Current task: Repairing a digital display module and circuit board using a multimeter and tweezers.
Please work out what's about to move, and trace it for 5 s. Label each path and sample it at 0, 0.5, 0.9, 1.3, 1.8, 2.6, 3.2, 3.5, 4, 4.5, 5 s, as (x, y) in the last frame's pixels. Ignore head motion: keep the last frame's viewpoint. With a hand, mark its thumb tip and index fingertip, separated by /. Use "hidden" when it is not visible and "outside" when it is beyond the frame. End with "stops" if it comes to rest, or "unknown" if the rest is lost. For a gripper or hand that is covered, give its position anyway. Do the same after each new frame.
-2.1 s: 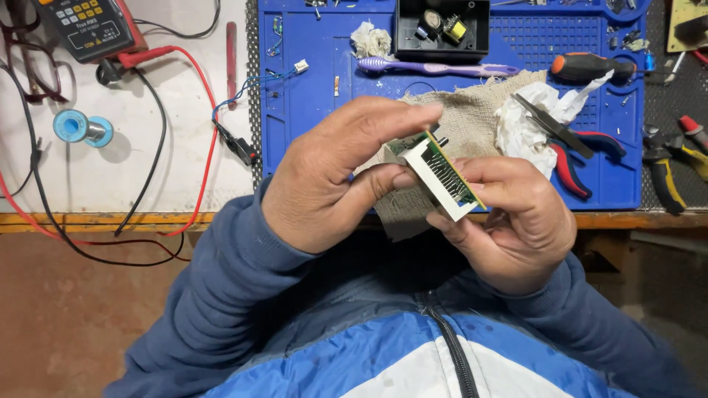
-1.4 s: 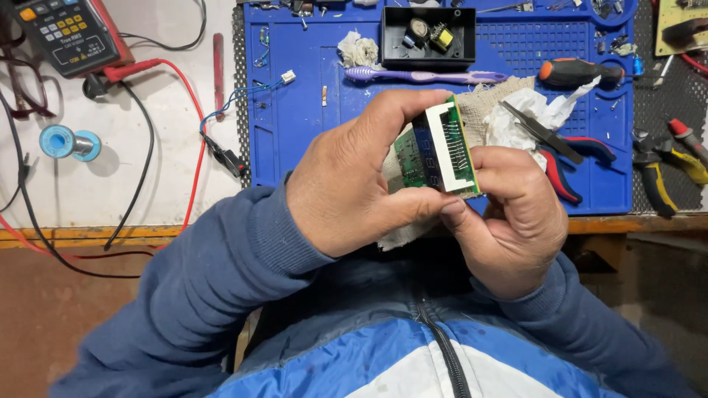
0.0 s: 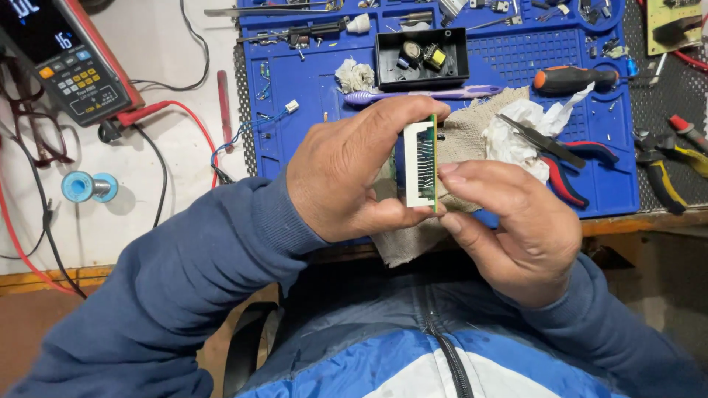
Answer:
circuit board with white digital display module: (423, 164) (425, 179) (430, 182) (423, 182) (419, 181) (418, 183) (422, 183) (394, 187) (375, 173) (404, 180) (419, 183)
metal tweezers: (542, 142) (542, 142) (542, 142) (542, 142) (542, 142) (542, 142) (542, 142) (542, 142) (542, 142) (548, 142) (564, 186)
left hand: (442, 214)/(436, 110) (435, 213)/(433, 123) (441, 212)/(441, 124) (437, 219)/(435, 128) (448, 215)/(431, 126) (452, 217)/(431, 125) (452, 215)/(435, 127) (429, 215)/(410, 130) (410, 216)/(383, 121) (440, 217)/(411, 119) (439, 221)/(417, 129)
right hand: (448, 216)/(453, 182) (444, 235)/(445, 199) (442, 235)/(447, 201) (442, 233)/(442, 203) (492, 204)/(493, 174) (527, 185)/(527, 167) (551, 178)/(555, 167) (603, 159)/(601, 145) (606, 169)/(609, 162) (569, 151)/(576, 146) (594, 193)/(603, 168)

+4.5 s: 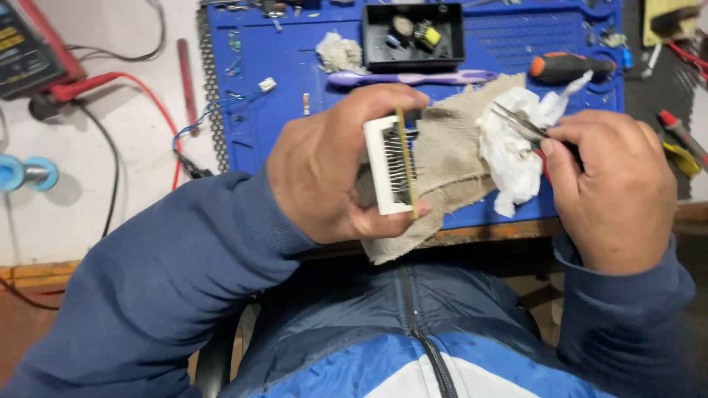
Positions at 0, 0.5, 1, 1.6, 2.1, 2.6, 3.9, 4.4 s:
circuit board with white digital display module: (394, 164) (410, 167) (411, 165) (414, 164) (417, 164) stops
metal tweezers: (537, 130) (562, 173) (584, 189) (492, 244) (447, 250) (456, 246) (483, 227) (483, 240)
left hand: (429, 205)/(405, 96) (427, 209)/(411, 108) stops
right hand: (550, 142)/(557, 137) (575, 183)/(586, 158) (537, 172)/(555, 152) (473, 211)/(461, 192) (439, 210)/(433, 189) (435, 206)/(438, 188) (459, 195)/(459, 182) (490, 214)/(469, 197)

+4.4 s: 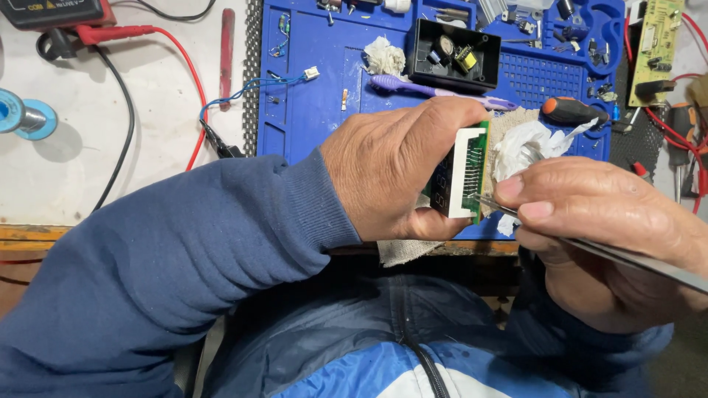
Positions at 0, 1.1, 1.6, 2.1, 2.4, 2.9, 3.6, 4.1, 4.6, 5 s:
metal tweezers: (592, 247) (593, 245) (591, 241) (597, 231) (597, 237) (593, 244) (592, 248) (594, 251) (589, 261) (588, 269)
left hand: (463, 218)/(476, 119) (464, 215)/(480, 118) (463, 211)/(478, 116) (463, 213)/(482, 114) (464, 212)/(481, 118) (466, 212)/(481, 116) stops
right hand: (548, 227)/(533, 209) (515, 215)/(524, 200) (521, 219)/(511, 195) (530, 207)/(535, 198) (530, 209)/(535, 200) (517, 214)/(524, 200) (518, 218)/(523, 204) (514, 218)/(523, 204) (511, 226)/(521, 213) (509, 235)/(521, 216)

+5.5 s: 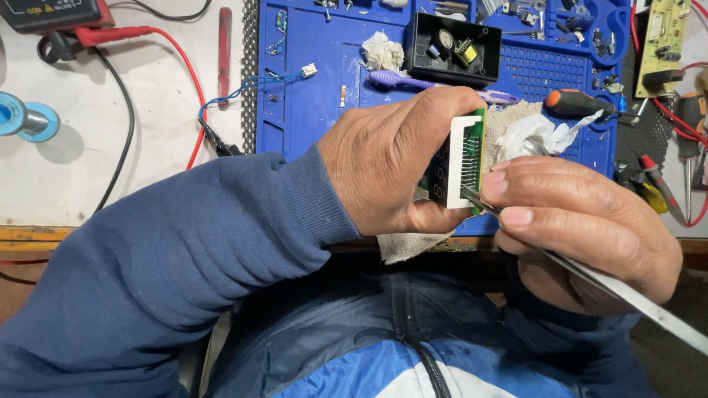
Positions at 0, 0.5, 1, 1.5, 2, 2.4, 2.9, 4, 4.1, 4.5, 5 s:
circuit board with white digital display module: (467, 161) (466, 159) (469, 158) (468, 159) (468, 159) (466, 156) (468, 154) (470, 161) (470, 159) (455, 149) (457, 161)
metal tweezers: (584, 272) (582, 276) (575, 278) (582, 263) (585, 255) (601, 245) (575, 281) (604, 249) (608, 243) (572, 229) (540, 197)
left hand: (473, 206)/(476, 108) (474, 204)/(476, 104) (470, 205)/(476, 103) (471, 208)/(475, 106) (470, 204)/(476, 106) (480, 203)/(473, 102) (484, 194)/(478, 98) (489, 199)/(475, 107) (487, 191)/(475, 105) (481, 183)/(442, 91) (480, 199)/(429, 110)
right hand: (507, 242)/(518, 212) (500, 235)/(515, 212) (501, 244)/(504, 210) (509, 228)/(512, 205) (518, 234)/(524, 204) (542, 223)/(560, 211) (506, 239)/(525, 225) (540, 215)/(549, 208) (547, 217)/(563, 201) (535, 187)/(543, 172) (469, 195)/(519, 174)

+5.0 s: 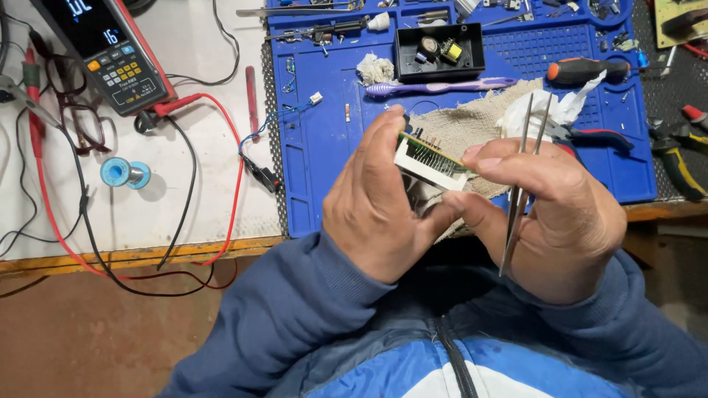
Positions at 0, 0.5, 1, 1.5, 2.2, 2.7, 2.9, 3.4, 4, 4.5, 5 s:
circuit board with white digital display module: (431, 163) (413, 198) (410, 196) (389, 177) (391, 186) stops
metal tweezers: (523, 182) (498, 185) (493, 183) (469, 159) (502, 237) (508, 236) (506, 233) (503, 228) (502, 229) (507, 236) (503, 236)
left hand: (468, 193)/(393, 123) (426, 215)/(413, 176) (428, 201)/(421, 173) (405, 189)/(387, 155) (402, 201)/(390, 175) (403, 198)/(392, 171) stops
right hand: (452, 192)/(492, 164) (448, 218)/(468, 193) (453, 199)/(457, 200) (440, 166)/(445, 157) (456, 229)/(452, 196) (449, 223)/(447, 199) (448, 223)/(448, 197) (437, 204)/(440, 194) (444, 208)/(445, 200) (451, 219)/(452, 204) (442, 213)/(442, 198)

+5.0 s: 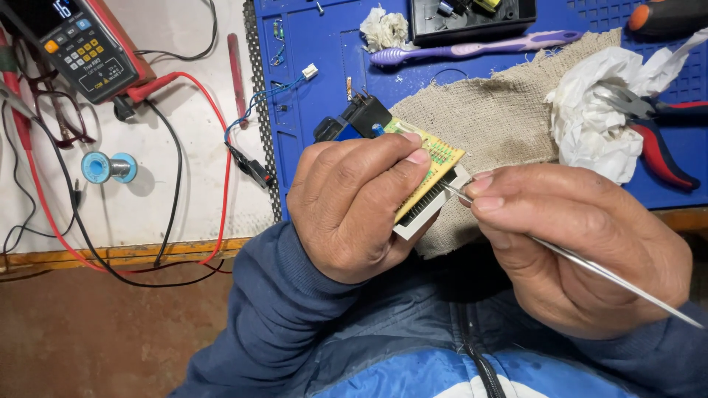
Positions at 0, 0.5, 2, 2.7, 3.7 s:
metal tweezers: (573, 256) (578, 254) (576, 253) (578, 261) (559, 273)
right hand: (487, 218)/(487, 199) (487, 215)/(489, 201) (483, 217)/(483, 198) (497, 230)/(496, 208) (472, 228)/(471, 216)

